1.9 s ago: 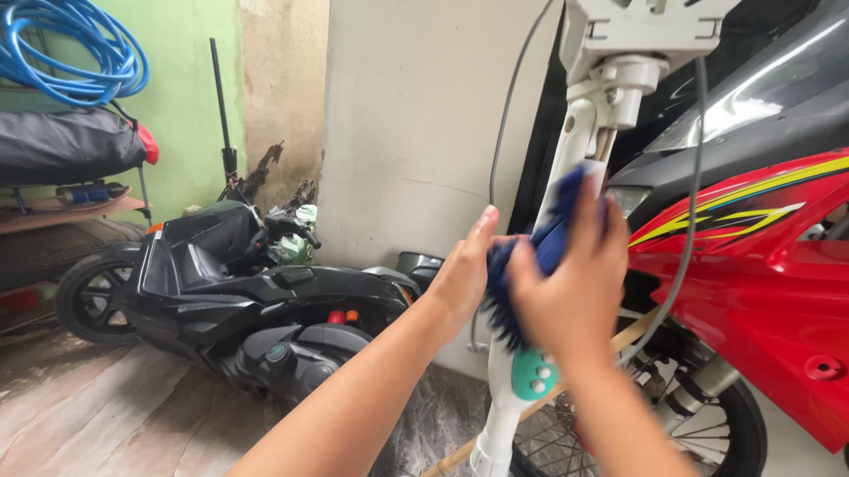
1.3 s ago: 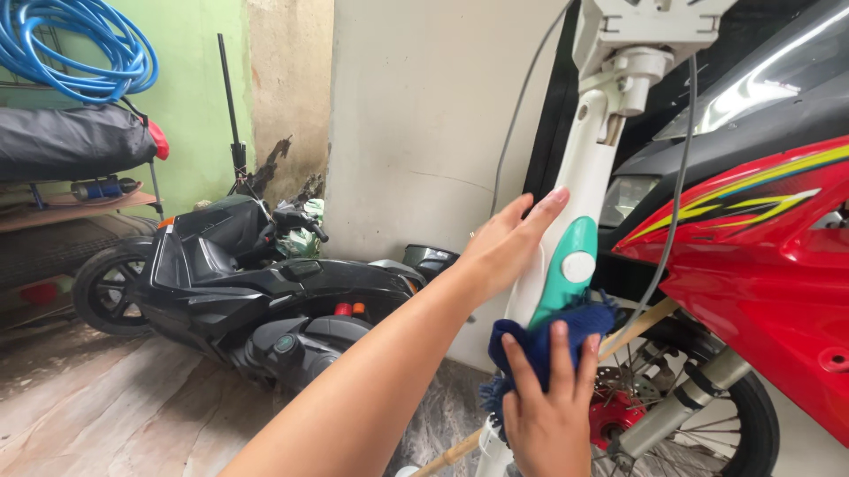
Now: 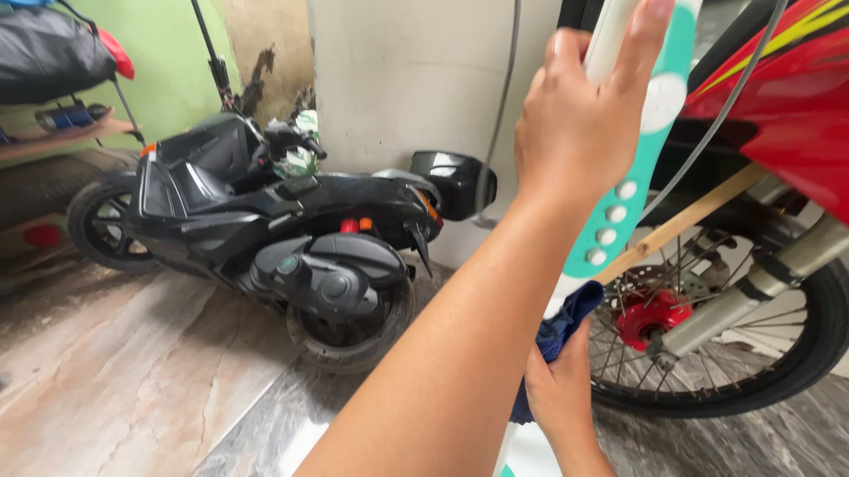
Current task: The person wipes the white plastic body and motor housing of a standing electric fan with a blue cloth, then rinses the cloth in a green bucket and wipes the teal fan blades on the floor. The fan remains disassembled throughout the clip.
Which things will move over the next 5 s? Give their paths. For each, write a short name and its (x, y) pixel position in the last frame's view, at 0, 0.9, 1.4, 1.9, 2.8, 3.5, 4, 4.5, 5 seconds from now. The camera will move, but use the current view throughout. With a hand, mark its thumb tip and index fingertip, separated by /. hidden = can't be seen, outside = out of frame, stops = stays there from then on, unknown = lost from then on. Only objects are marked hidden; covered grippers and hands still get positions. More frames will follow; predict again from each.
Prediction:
blue microfiber cloth: (560, 331) (557, 357) (542, 369) (528, 380) (498, 449) outside (574, 448) (534, 430) (582, 474)
left hand: (658, 11)/(599, 65) (649, 50)/(618, 58) (664, 64)/(641, 124) (612, 218)/(544, 154) (591, 273)/(554, 245) (522, 448)/(491, 401) outside/(475, 447) stops
right hand: (519, 330)/(561, 290) (510, 357)/(555, 302) (520, 337)/(552, 297) (532, 328)/(544, 312) (470, 451)/(513, 417) outside/(590, 437) (550, 442)/(558, 403) (510, 408)/(503, 392) (553, 459)/(572, 427)

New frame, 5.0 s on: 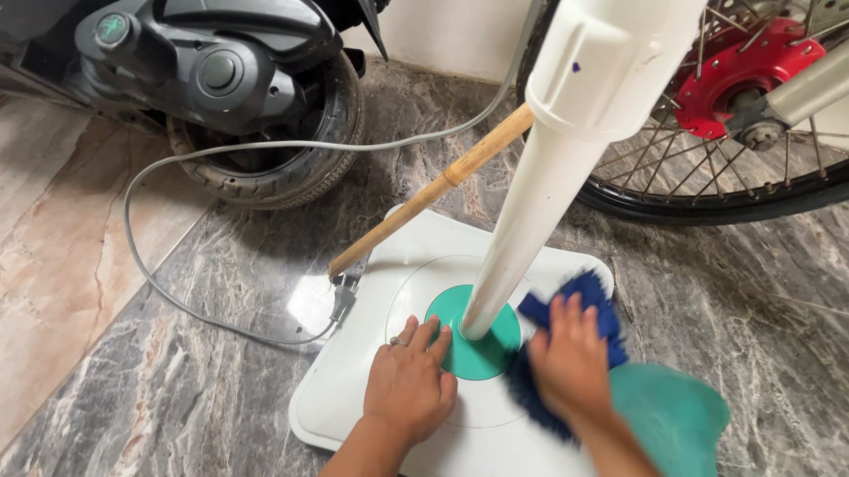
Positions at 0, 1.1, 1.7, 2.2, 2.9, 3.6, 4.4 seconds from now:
blue microfiber cloth: (570, 347) (442, 370) (445, 252) (409, 315) (385, 406) (353, 408) (574, 451)
left hand: (442, 377)/(442, 330) (405, 343)/(383, 317) (362, 327)/(356, 309) (347, 327)/(349, 310) (323, 380)/(322, 369) (302, 390)/(305, 363) (351, 413)/(351, 384)
right hand: (537, 334)/(560, 297) (407, 386)/(413, 336) (413, 233)/(424, 204) (374, 314)/(374, 275) (391, 438)/(350, 386) (340, 469)/(303, 440) (574, 471)/(555, 423)

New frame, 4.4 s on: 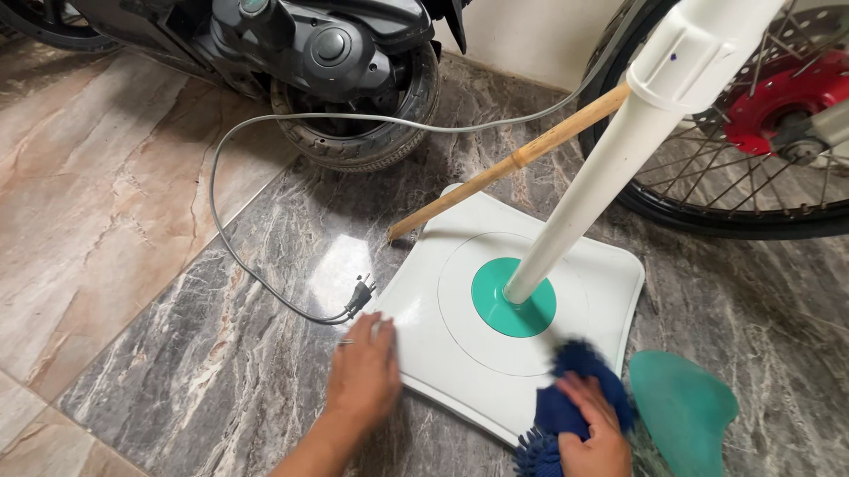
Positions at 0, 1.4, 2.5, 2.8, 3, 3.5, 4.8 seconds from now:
blue microfiber cloth: (573, 408) (552, 382) (722, 299) (712, 286) (804, 272) outside hidden
left hand: (391, 345)/(390, 323) (456, 376)/(453, 336) outside/(848, 187) outside outside unknown
right hand: (570, 425)/(560, 383) (559, 402)/(548, 359) (717, 291)/(699, 260) (731, 291)/(721, 275) outside/(803, 243) outside unknown

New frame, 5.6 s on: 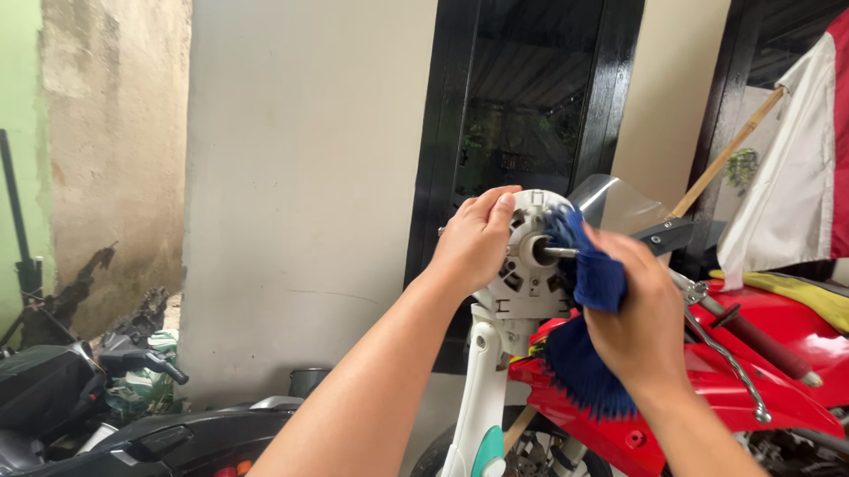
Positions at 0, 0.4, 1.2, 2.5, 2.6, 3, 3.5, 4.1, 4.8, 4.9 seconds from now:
blue microfiber cloth: (590, 318) (614, 251) (613, 283) (611, 346) (611, 361) (614, 376) (616, 383) (616, 383) (618, 365) (615, 362)
left hand: (506, 197)/(515, 191) (514, 202)/(513, 190) (561, 267)/(564, 243) (551, 208)/(543, 229) (545, 205)/(536, 226) (538, 175)/(534, 183) (551, 264)/(541, 254) (551, 257)/(547, 250) (532, 247)/(530, 250) (528, 217)/(531, 221)
right hand: (594, 283)/(586, 232) (597, 186)/(601, 145) (580, 217)/(567, 183) (606, 271)/(608, 237) (605, 285)/(607, 252) (610, 304)/(608, 270) (616, 309)/(616, 278) (616, 311)/(618, 278) (626, 294)/(626, 260) (627, 289)/(627, 259)

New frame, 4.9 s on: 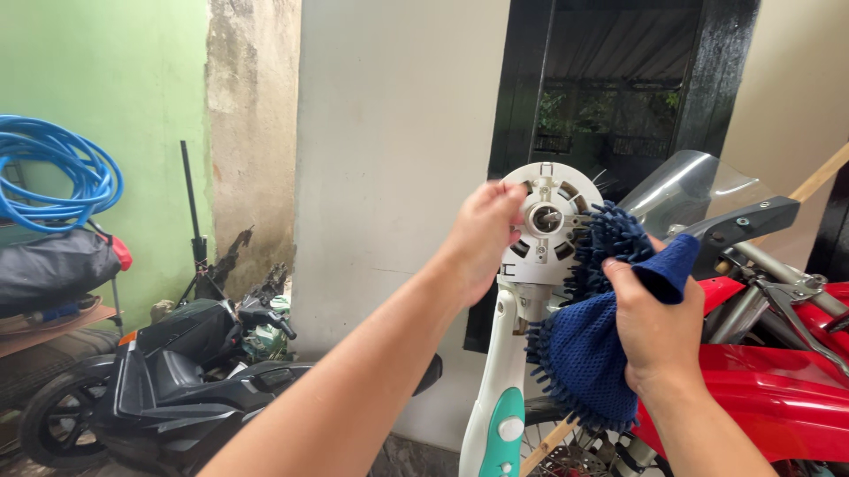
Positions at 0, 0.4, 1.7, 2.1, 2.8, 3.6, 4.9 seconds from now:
blue microfiber cloth: (597, 331) (592, 319) (631, 276) (574, 256) (584, 241) (564, 327) (523, 318)
left hand: (520, 192)/(527, 196) (431, 204)/(428, 213) (506, 174)/(502, 154) (509, 144)/(514, 157) (537, 156)/(535, 168) (510, 165)/(517, 164) (523, 175)/(530, 170)
right hand: (612, 261)/(621, 233) (613, 249)/(623, 232) (634, 209)/(661, 156) (561, 214)/(544, 149) (623, 201)/(646, 155) (585, 318)/(574, 247) (493, 323)/(470, 296)

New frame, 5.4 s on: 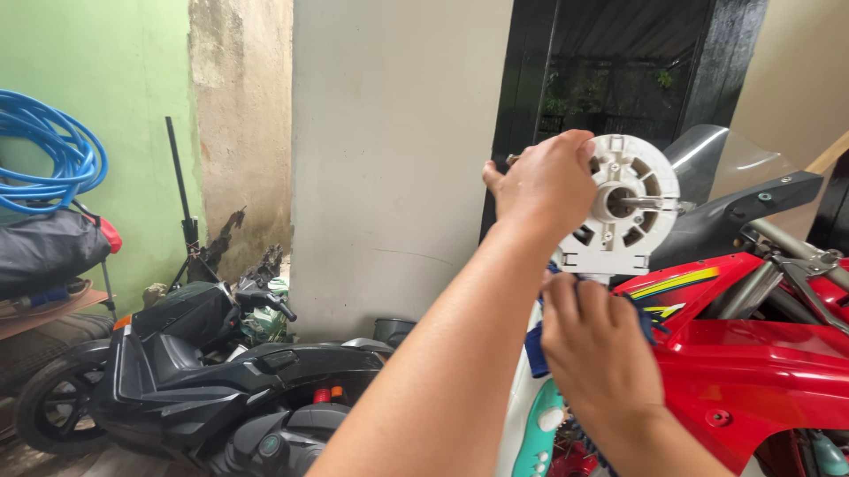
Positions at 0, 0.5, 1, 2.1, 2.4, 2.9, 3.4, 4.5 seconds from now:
blue microfiber cloth: (570, 344) (649, 389) (583, 362) (552, 366) (560, 293) (603, 349) (581, 299) (575, 272)
left hand: (584, 142)/(586, 139) (552, 144)/(556, 138) (563, 141)/(561, 138) (571, 140)/(573, 133) (577, 137)/(577, 134) (588, 140)/(589, 142) (591, 143)/(591, 145) (589, 135)/(594, 150)
right hand: (570, 332)/(557, 271) (657, 315)/(655, 282) (598, 288)/(584, 287) (535, 319)/(527, 294) (480, 298)/(479, 265) (565, 331)/(549, 295) (506, 307)/(498, 279) (508, 280)/(485, 226)

